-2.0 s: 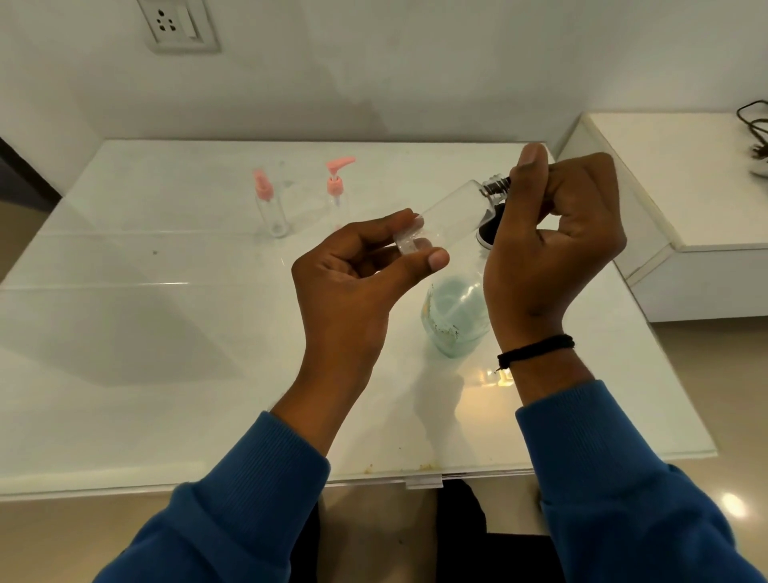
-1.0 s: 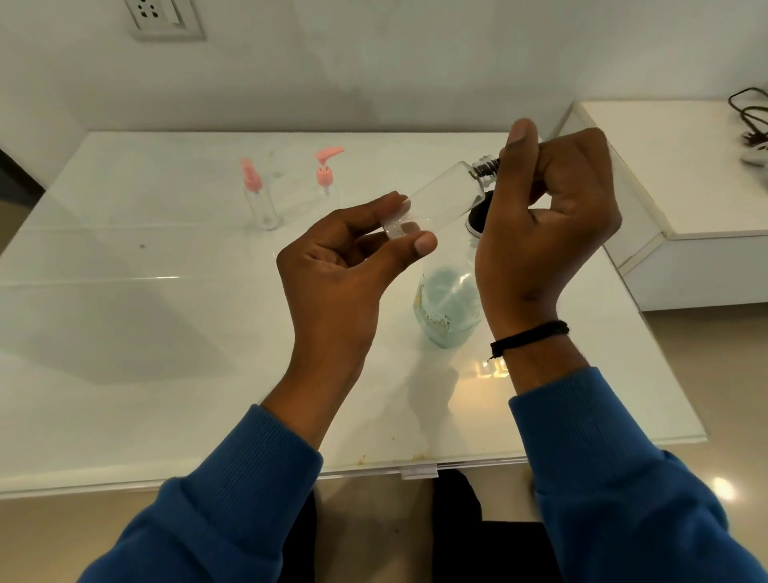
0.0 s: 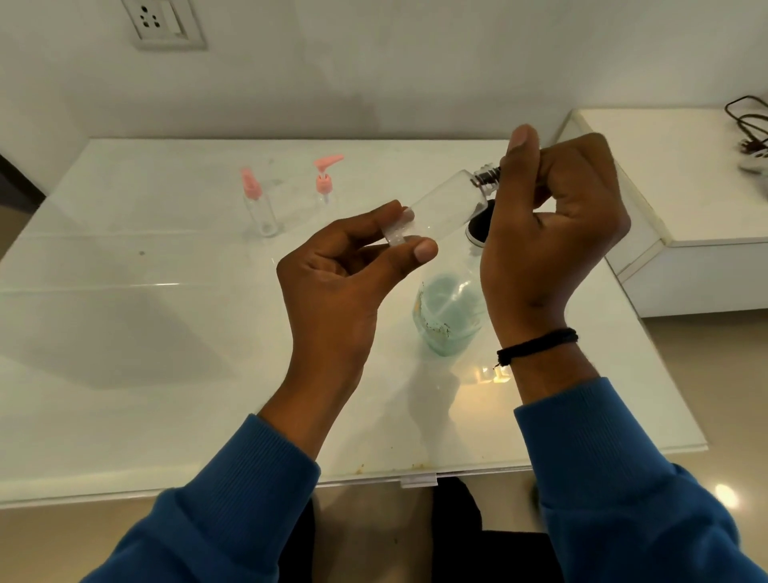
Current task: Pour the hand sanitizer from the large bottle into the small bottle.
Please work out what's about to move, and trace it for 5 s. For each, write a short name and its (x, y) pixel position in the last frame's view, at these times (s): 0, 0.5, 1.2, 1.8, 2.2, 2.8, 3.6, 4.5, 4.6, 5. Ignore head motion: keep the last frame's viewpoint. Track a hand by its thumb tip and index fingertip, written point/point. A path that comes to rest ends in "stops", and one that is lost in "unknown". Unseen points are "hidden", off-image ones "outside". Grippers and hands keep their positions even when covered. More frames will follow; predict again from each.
left hand: (425, 248)/(398, 209) (398, 225)/(389, 200) (403, 232)/(393, 203) (407, 231)/(397, 205) (407, 231)/(396, 205) (411, 238)/(394, 205) stops
right hand: (540, 140)/(514, 200) (534, 152)/(508, 207) (531, 153)/(505, 202) (540, 145)/(512, 199) (540, 149)/(511, 201) (539, 147)/(510, 199) (537, 144)/(510, 197) (533, 159)/(505, 208) (533, 160)/(505, 209) (538, 152)/(509, 205)

